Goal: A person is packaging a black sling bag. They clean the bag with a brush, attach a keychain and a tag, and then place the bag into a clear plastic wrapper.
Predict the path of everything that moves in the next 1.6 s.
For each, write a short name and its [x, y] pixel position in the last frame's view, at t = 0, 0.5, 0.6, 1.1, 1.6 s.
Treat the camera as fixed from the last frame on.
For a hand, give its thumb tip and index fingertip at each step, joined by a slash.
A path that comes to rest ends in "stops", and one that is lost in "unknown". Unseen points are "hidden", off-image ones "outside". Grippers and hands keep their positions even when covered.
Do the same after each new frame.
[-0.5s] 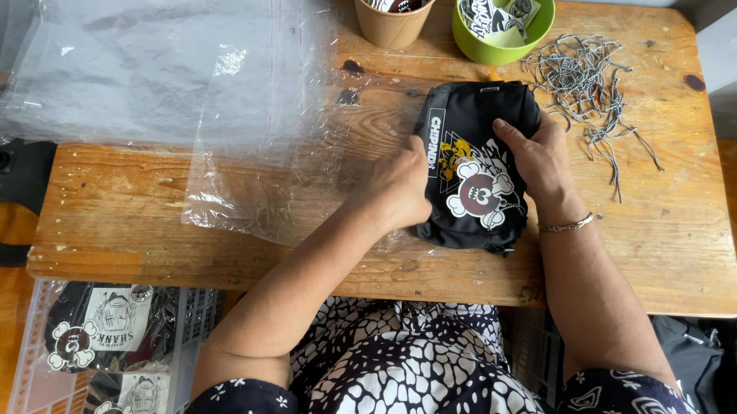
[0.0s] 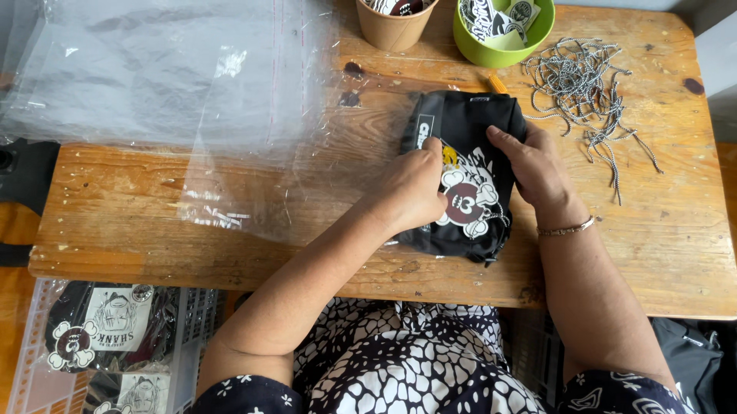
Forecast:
black sling bag with skull tag: [461, 174] [449, 181] [442, 181] [424, 183] [427, 186]
left hand: [442, 196]/[432, 161] [433, 114]/[407, 81] [436, 110]/[408, 79] [449, 110]/[412, 80] [434, 149]/[421, 141]
right hand: [473, 123]/[484, 129] [493, 136]/[485, 134] [487, 141]/[481, 136] [479, 166]/[472, 127] [449, 176]/[472, 116]

